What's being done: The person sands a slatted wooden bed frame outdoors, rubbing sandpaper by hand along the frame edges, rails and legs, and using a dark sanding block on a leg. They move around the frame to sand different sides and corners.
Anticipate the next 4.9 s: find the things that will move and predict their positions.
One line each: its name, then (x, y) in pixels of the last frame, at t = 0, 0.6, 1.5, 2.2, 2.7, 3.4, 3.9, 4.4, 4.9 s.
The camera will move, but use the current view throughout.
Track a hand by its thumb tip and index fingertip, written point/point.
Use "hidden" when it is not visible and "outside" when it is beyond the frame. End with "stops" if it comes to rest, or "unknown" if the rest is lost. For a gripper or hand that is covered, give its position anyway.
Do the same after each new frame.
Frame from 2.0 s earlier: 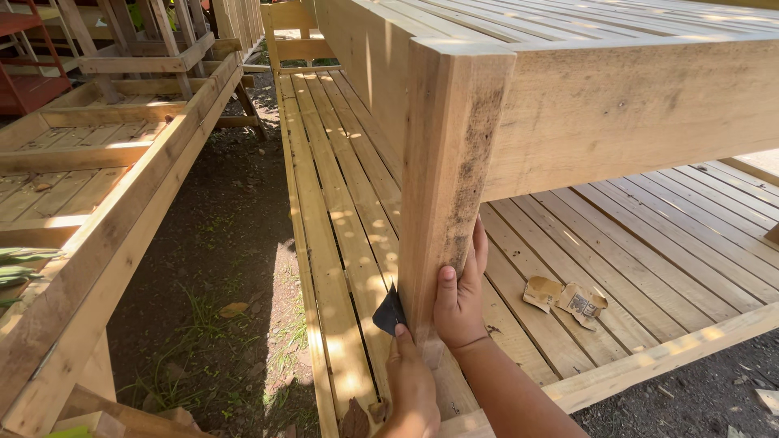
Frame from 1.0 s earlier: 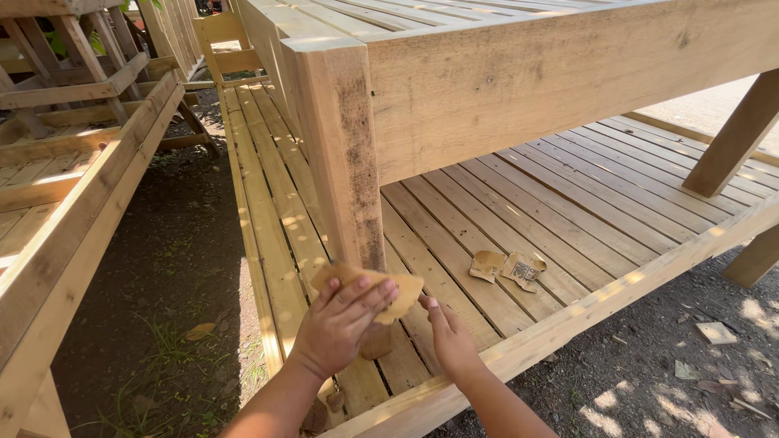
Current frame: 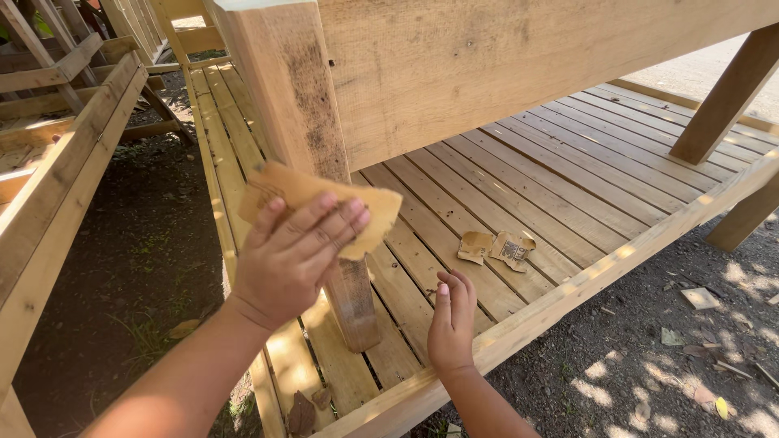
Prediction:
folded sandpaper sheet, tan back and dark grit: (323, 211) (335, 215) (341, 130) outside (299, 170) (325, 256) (339, 304) (300, 195) (297, 243)
left hand: (334, 250)/(361, 222) (347, 250)/(370, 219) (355, 171)/(366, 126) (306, 86)/(294, 33) (299, 179)/(338, 182) (344, 257)/(371, 264) (346, 304)/(362, 298) (294, 184)/(334, 186) (291, 217)/(314, 224)
right hand: (444, 271)/(435, 260) (437, 271)/(427, 261) (426, 225)/(408, 204) (386, 230)/(347, 234) (321, 256)/(373, 202) (335, 260)/(403, 203) (336, 262)/(397, 206) (321, 254)/(383, 195) (316, 231)/(357, 221)

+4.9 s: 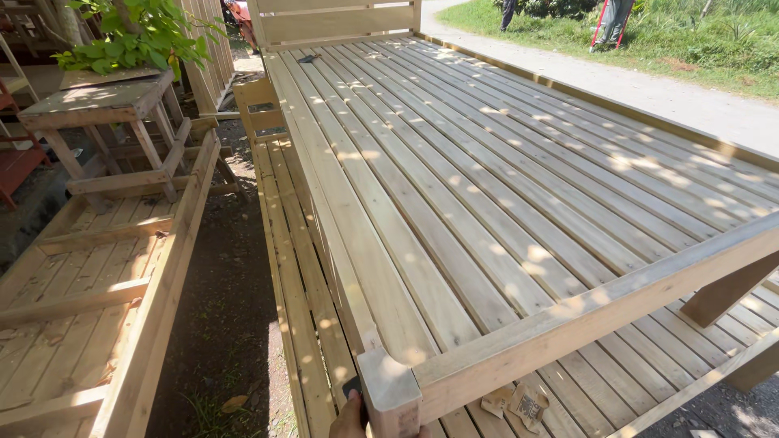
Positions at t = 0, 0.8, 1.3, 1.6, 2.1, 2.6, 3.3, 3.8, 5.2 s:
folded sandpaper sheet, tan back and dark grit: (353, 389) (367, 322) (353, 322) (330, 295) (309, 218) hidden hidden hidden (370, 428)
left hand: (352, 369)/(366, 366) (386, 318)/(384, 293) (354, 284)/(324, 276) (335, 270)/(305, 265) (307, 206)/(292, 202) (336, 317)/(333, 312) (358, 317)/(360, 313) (366, 315)/(365, 313) (366, 428)/(389, 420)
right hand: (377, 411)/(404, 383) (407, 381)/(409, 340) (380, 291)/(377, 257) (356, 249)/(363, 212) (367, 276)/(372, 245) (344, 284)/(353, 266) (362, 257)/(366, 244) (362, 253)/(365, 243) (351, 292)/(355, 264)

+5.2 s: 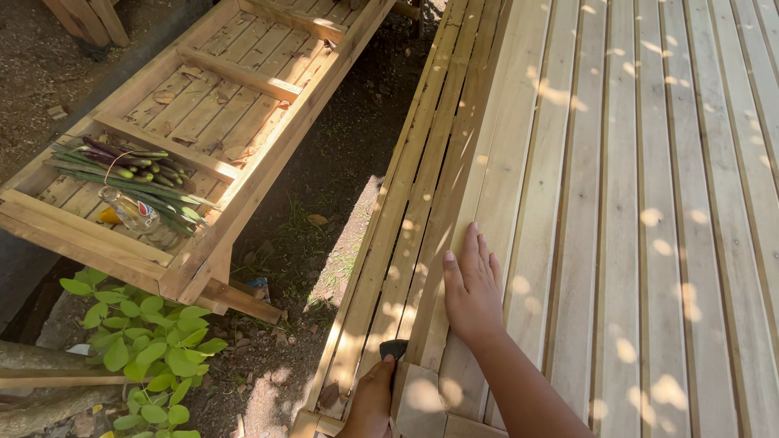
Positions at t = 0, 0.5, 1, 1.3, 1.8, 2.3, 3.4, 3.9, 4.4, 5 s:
folded sandpaper sheet, tan back and dark grit: (393, 352) (433, 306) (425, 361) (443, 325) (450, 322) (413, 383) outside outside (509, 416) (534, 418)
left hand: (390, 351)/(411, 357) (432, 356)/(439, 330) (437, 400)/(448, 370) (437, 380)/(447, 322) (449, 352)/(467, 287) (424, 418)/(447, 388) outside outside (498, 429)/(514, 393) (518, 434)/(528, 404)
right hand: (451, 257)/(474, 226) (472, 270)/(458, 251) (483, 294)/(453, 274) (484, 314)/(464, 289) (479, 349)/(486, 310) (507, 409)/(526, 375) outside outside outside outside

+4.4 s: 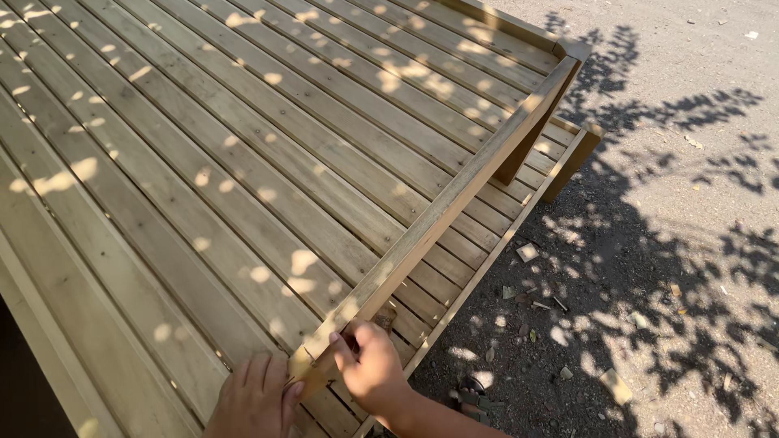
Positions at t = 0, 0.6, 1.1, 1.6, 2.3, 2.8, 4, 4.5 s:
folded sandpaper sheet, tan back and dark grit: (299, 366) (328, 336) (458, 192) (533, 103) (438, 193) (275, 368) hidden (426, 212)
left hand: (303, 383)/(286, 353) (332, 357)/(314, 337) (464, 205)/(443, 204) (528, 120)/(517, 116) (436, 216)/(423, 204) (285, 357)/(274, 357) (527, 118)/(518, 110) (447, 212)/(431, 200)
right hand: (333, 337)/(343, 343) (346, 322)/(369, 335) (474, 185)/(493, 189) (553, 142)/(544, 103) (464, 229)/(443, 193) (270, 376)/(267, 346) (549, 130)/(541, 97) (474, 232)/(450, 198)

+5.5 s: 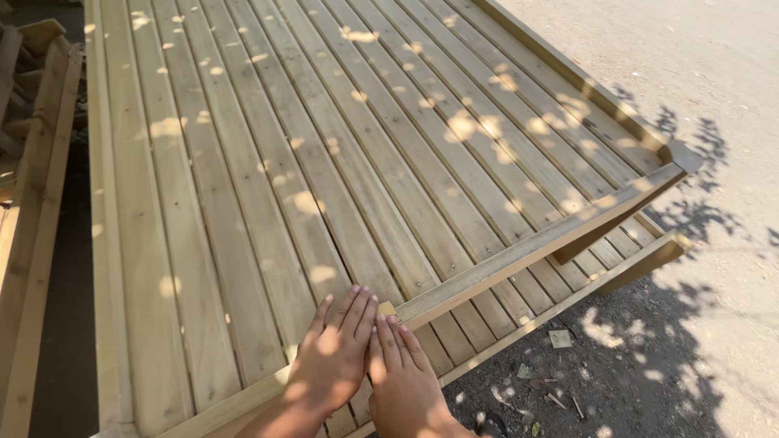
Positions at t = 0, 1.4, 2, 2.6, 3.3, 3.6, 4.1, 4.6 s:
folded sandpaper sheet, tan back and dark grit: (380, 314) (628, 196) (594, 228) (582, 226) (587, 215) (582, 230) (571, 234) (557, 242)
left hand: (363, 340)/(369, 300) (566, 189)/(563, 172) (571, 189)/(569, 178) (568, 191)/(563, 174) (570, 188)/(565, 168) stops
right hand: (380, 389)/(382, 330) (587, 197)/(625, 187) (567, 229)/(627, 230) (578, 224)/(596, 229) (608, 220)/(613, 213) (589, 231)/(596, 222) (572, 239)/(585, 230) (550, 250)/(563, 242)

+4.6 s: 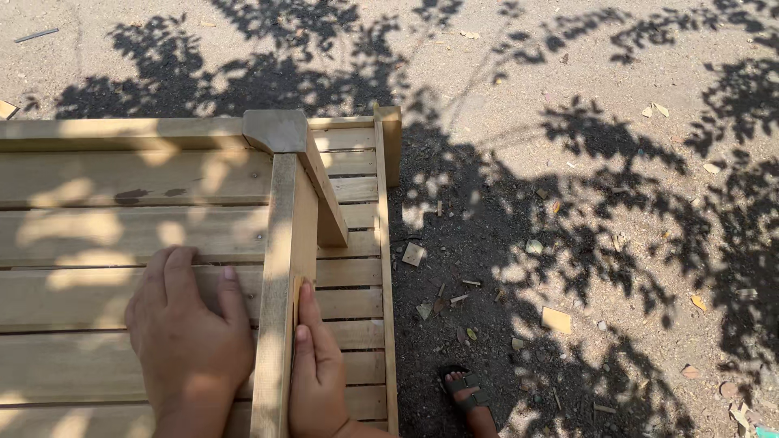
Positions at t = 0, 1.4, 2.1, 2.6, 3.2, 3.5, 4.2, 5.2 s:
folded sandpaper sheet, tan back and dark grit: (298, 298) (293, 232) (293, 232) (276, 236) (272, 300) (294, 263) (303, 269) (294, 246)
right hand: (303, 323)/(304, 284) (302, 230)/(299, 207) (304, 216)/(300, 197) (271, 244)/(298, 200) (298, 248)/(308, 226) (309, 234)/(312, 228) (314, 231)/(280, 249) (296, 261)/(306, 226)

